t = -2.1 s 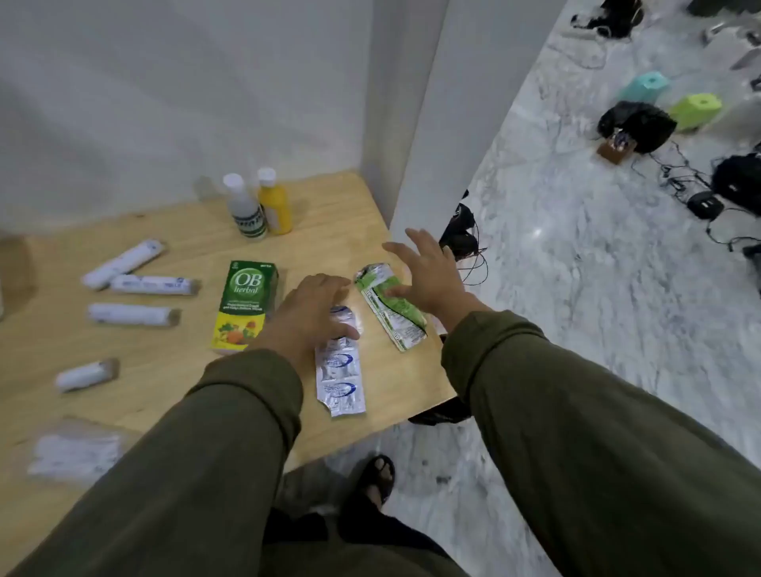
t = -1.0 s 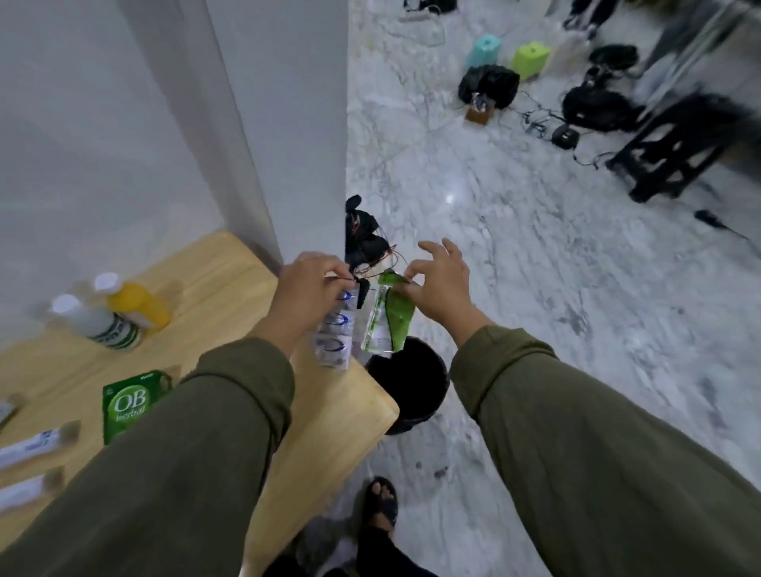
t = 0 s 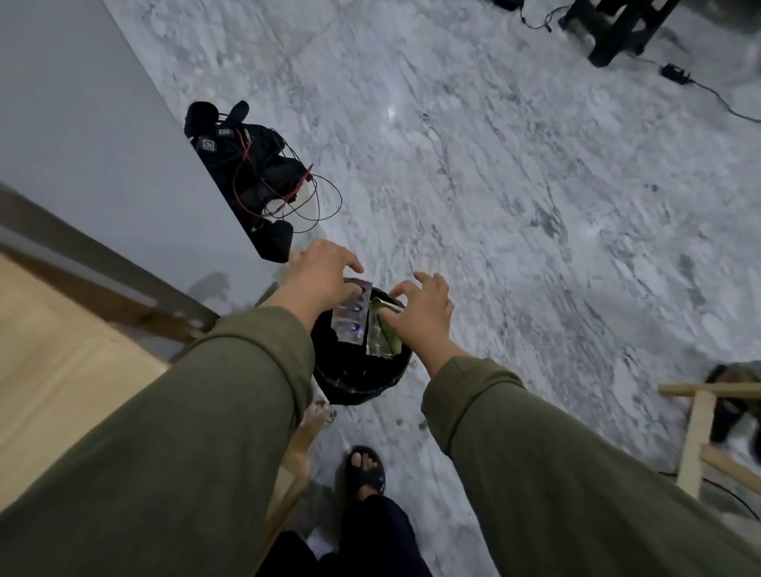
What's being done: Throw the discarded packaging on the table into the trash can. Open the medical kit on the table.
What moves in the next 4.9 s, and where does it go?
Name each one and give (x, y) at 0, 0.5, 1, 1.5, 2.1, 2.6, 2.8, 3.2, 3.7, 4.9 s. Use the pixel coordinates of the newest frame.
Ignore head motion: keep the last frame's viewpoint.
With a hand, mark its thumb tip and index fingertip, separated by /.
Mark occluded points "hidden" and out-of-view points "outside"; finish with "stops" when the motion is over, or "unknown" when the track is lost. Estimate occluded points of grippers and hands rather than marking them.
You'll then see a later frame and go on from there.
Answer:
silver blister pack: (351, 313) (343, 372) hidden hidden hidden hidden hidden hidden hidden hidden
green and white sachet wrapper: (383, 330) (364, 360) (364, 360) hidden hidden hidden hidden hidden hidden hidden
left hand: (362, 284)/(361, 266) (356, 268)/(352, 203) outside unknown
right hand: (385, 306)/(391, 294) (374, 267)/(401, 222) outside unknown

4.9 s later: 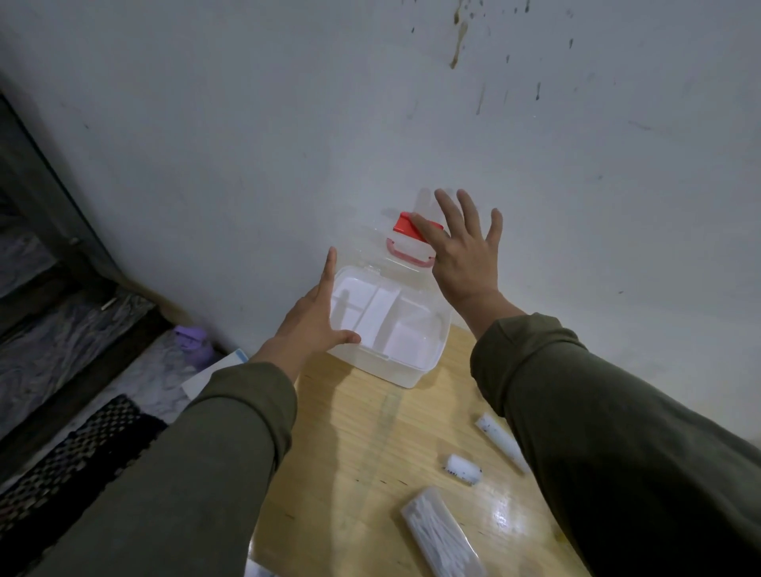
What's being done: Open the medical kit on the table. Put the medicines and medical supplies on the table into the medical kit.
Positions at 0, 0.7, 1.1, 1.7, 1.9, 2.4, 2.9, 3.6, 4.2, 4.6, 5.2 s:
green and yellow OB Herbal box: (604, 523) (604, 523) (604, 523) (604, 523) (604, 523) (604, 523) (604, 523) (625, 525) (665, 490) (585, 404) (435, 328)
left hand: (361, 340)/(332, 247) (357, 342)/(335, 251) (356, 342)/(337, 254) (371, 326)/(351, 250) (412, 326)/(397, 248) (548, 435)/(550, 350) outside/(601, 464) outside/(610, 469) (628, 499)/(624, 404) (539, 412)/(534, 330) (399, 326)/(390, 266)
right hand: (429, 253)/(418, 215) (423, 233)/(421, 193) (422, 243)/(422, 198) (438, 246)/(440, 200) (481, 257)/(486, 209) (618, 392)/(640, 342) (642, 539)/(647, 466) (633, 550)/(619, 469) (685, 532)/(699, 439) (598, 442)/(650, 350) (438, 349)/(477, 277)

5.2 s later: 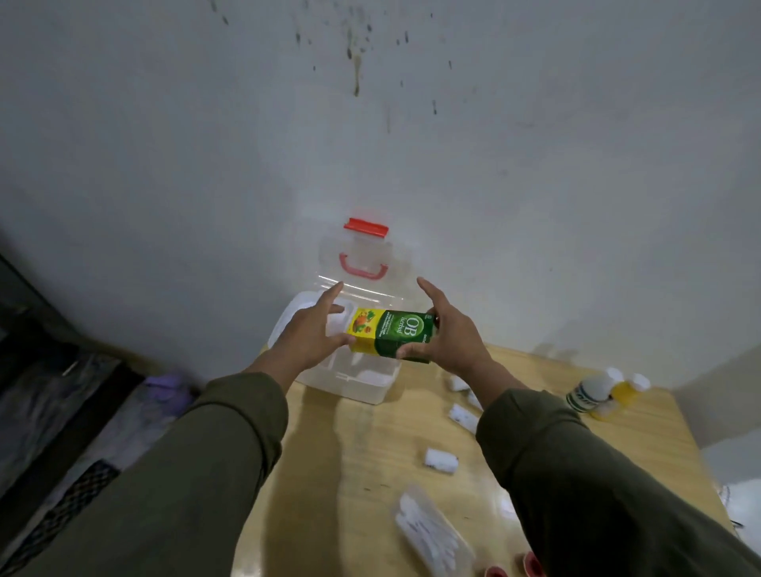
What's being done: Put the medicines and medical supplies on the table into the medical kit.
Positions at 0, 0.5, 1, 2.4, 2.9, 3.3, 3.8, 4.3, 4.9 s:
green and yellow OB Herbal box: (390, 332) (376, 329) (366, 330) (354, 347) (353, 343) stops
clear pack of cotton swabs: (432, 533) (432, 533) (432, 533) (432, 533) (432, 533) (432, 533) (428, 527) (427, 519) (439, 397)
left hand: (357, 336)/(340, 281) (346, 341)/(314, 278) (341, 340)/(310, 278) (341, 339)/(311, 278) (397, 341)/(381, 288) (423, 444)/(409, 384) (414, 532)/(405, 465) (413, 522)/(402, 461) (363, 385)/(339, 335)
right hand: (394, 352)/(420, 278) (364, 341)/(392, 274) (345, 343)/(377, 288) (346, 311)/(359, 289) (424, 327)/(438, 296) (459, 438)/(476, 390) (433, 576)/(449, 498) (437, 560)/(442, 499) (425, 409)/(455, 336)

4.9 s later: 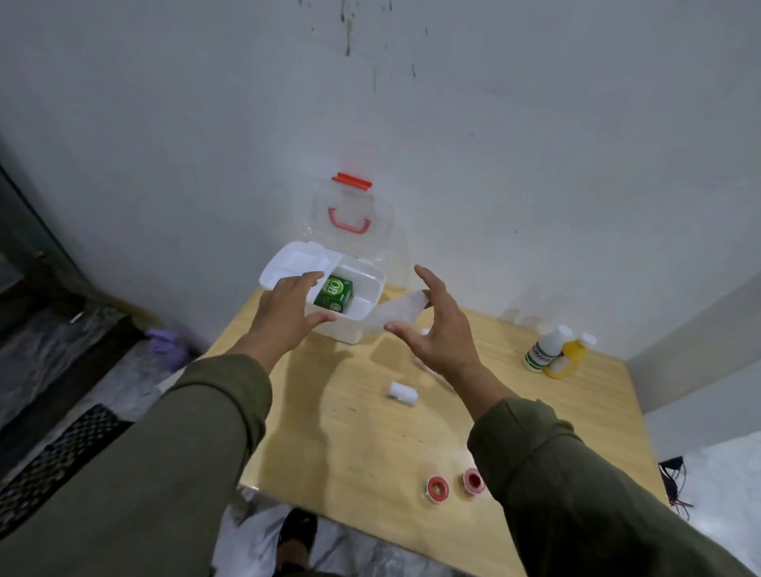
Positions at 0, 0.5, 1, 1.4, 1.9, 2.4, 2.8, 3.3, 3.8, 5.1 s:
clear pack of cotton swabs: (396, 313) (369, 288) (352, 298) (345, 301) (348, 302) (332, 307) stops
left hand: (336, 311)/(319, 269) (318, 305)/(286, 251) (316, 304)/(280, 247) (316, 302)/(277, 245) (315, 303)/(277, 245) (316, 303)/(278, 246) (316, 302)/(278, 245) (316, 300)/(279, 243) (316, 301)/(279, 244) (533, 341)/(543, 303)
right hand: (382, 321)/(415, 267) (356, 292)/(380, 247) (331, 301)/(346, 263) (323, 297)/(345, 273) (341, 297)/(356, 278) (330, 278)/(348, 272) (322, 277)/(332, 273) (327, 267)/(333, 268) (320, 271)/(326, 261) (576, 351)/(589, 322)

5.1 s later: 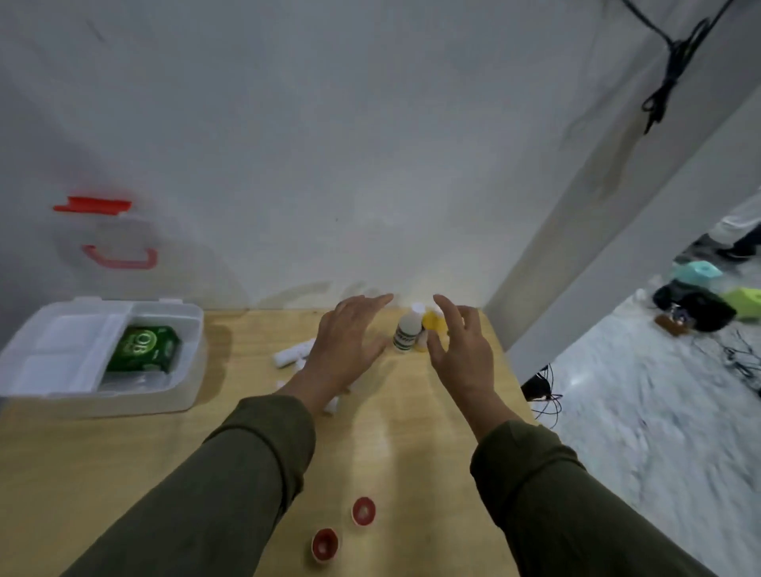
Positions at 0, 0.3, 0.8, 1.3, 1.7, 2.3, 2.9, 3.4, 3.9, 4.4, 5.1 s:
white bottle with green label: (409, 328) (409, 328) (413, 328) (391, 320) (300, 270) (162, 283) (150, 310) (161, 314) (172, 321) (178, 319) hidden
yellow bottle with white cap: (434, 321) (434, 321) (431, 329) (418, 327) (334, 280) (185, 286) (159, 311) (161, 339) (171, 345) (174, 350) (181, 348)
left hand: (387, 337)/(387, 293) (409, 329)/(413, 297) (415, 314)/(423, 299) (397, 306)/(404, 291) (300, 251)/(307, 233) (153, 261)/(162, 240) (146, 290)/(156, 269) (161, 298)/(168, 280) (162, 311)/(177, 296) (160, 317)/(174, 293) (164, 269)/(172, 257)
right hand: (430, 333)/(434, 298) (434, 330)/(442, 303) (436, 320)/(438, 302) (422, 313)/(423, 297) (337, 262)/(337, 243) (185, 260)/(185, 243) (150, 286)/(160, 251) (151, 322)/(164, 267) (162, 335)/(176, 282) (163, 340)/(174, 287) (255, 319)/(262, 268)

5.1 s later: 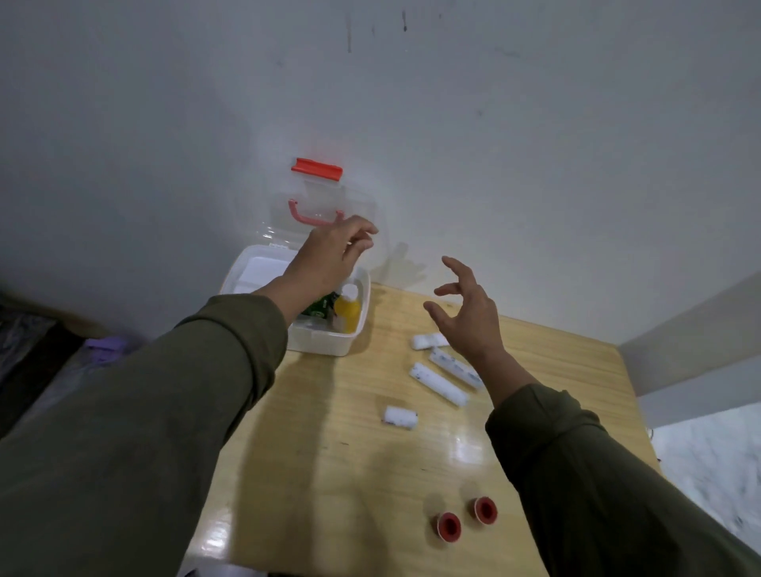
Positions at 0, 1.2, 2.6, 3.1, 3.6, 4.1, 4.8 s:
white wrapped bandage roll: (432, 340) (442, 336) (397, 280) (325, 271) (327, 305) (326, 317) (331, 321)
white bandage roll with blue print: (457, 369) (446, 361) (439, 285) (363, 272) (347, 303) (344, 315) (348, 321)
left hand: (368, 240)/(374, 230) (426, 348)/(425, 319) (388, 255)/(393, 237) (321, 250)/(324, 229) (328, 297)/(329, 285) (329, 319)/(330, 305) (330, 315)/(337, 308)
right hand: (426, 303)/(445, 258) (444, 364)/(430, 340) (431, 275)/(434, 241) (358, 263)/(368, 234) (338, 302)/(344, 276) (342, 311)/(346, 293) (357, 323)/(352, 314)

